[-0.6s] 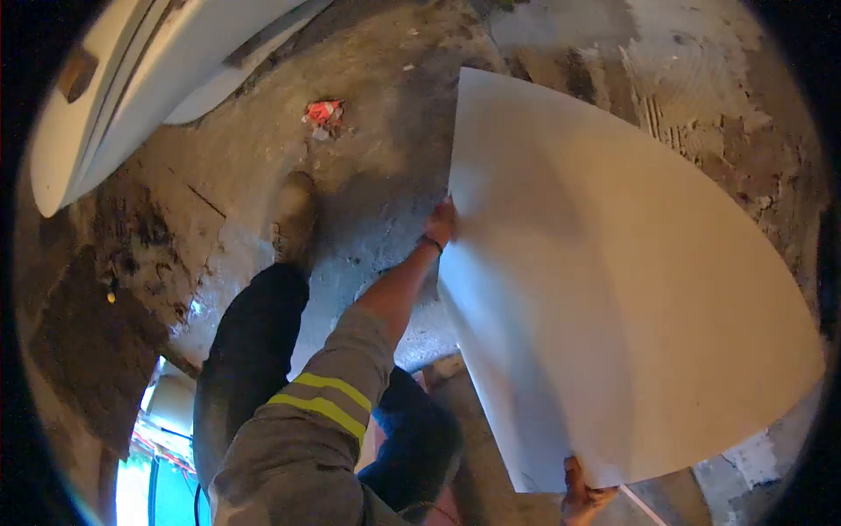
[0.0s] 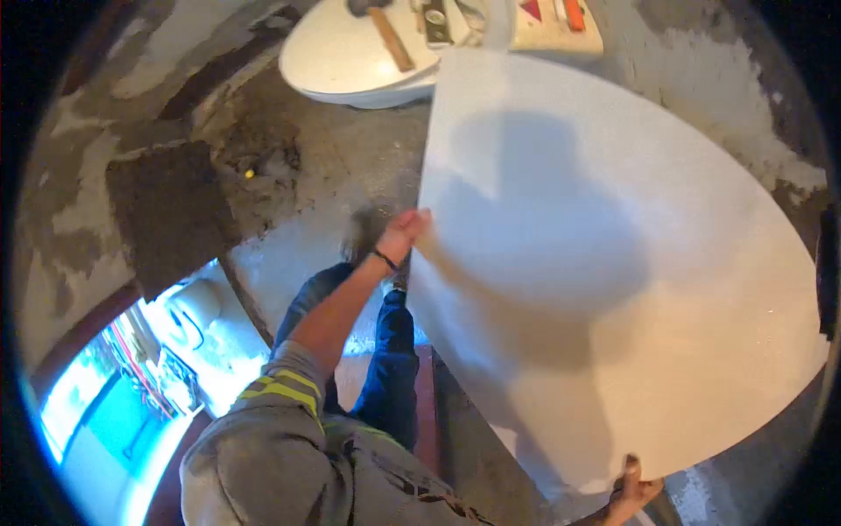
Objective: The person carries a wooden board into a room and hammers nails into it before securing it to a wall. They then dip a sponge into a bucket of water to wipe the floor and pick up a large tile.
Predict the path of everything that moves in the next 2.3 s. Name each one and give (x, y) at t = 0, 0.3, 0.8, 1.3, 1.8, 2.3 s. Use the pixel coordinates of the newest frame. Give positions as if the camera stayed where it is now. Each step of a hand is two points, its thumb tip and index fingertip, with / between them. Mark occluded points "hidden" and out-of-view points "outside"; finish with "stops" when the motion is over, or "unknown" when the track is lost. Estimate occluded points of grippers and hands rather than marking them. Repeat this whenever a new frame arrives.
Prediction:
large cream tile: (598, 270) (433, 190) (201, 254) (198, 274) (193, 269) (150, 255)
left hand: (424, 213)/(429, 216) (215, 178)/(242, 176) (97, 245)/(112, 243) (101, 278)/(118, 270) (98, 278)/(114, 266) (42, 283)/(57, 275)
right hand: (629, 456)/(643, 443) (639, 376)/(646, 346) (423, 191)/(429, 186) (343, 147)/(357, 152) (340, 132)/(356, 138) (344, 67)/(357, 85)

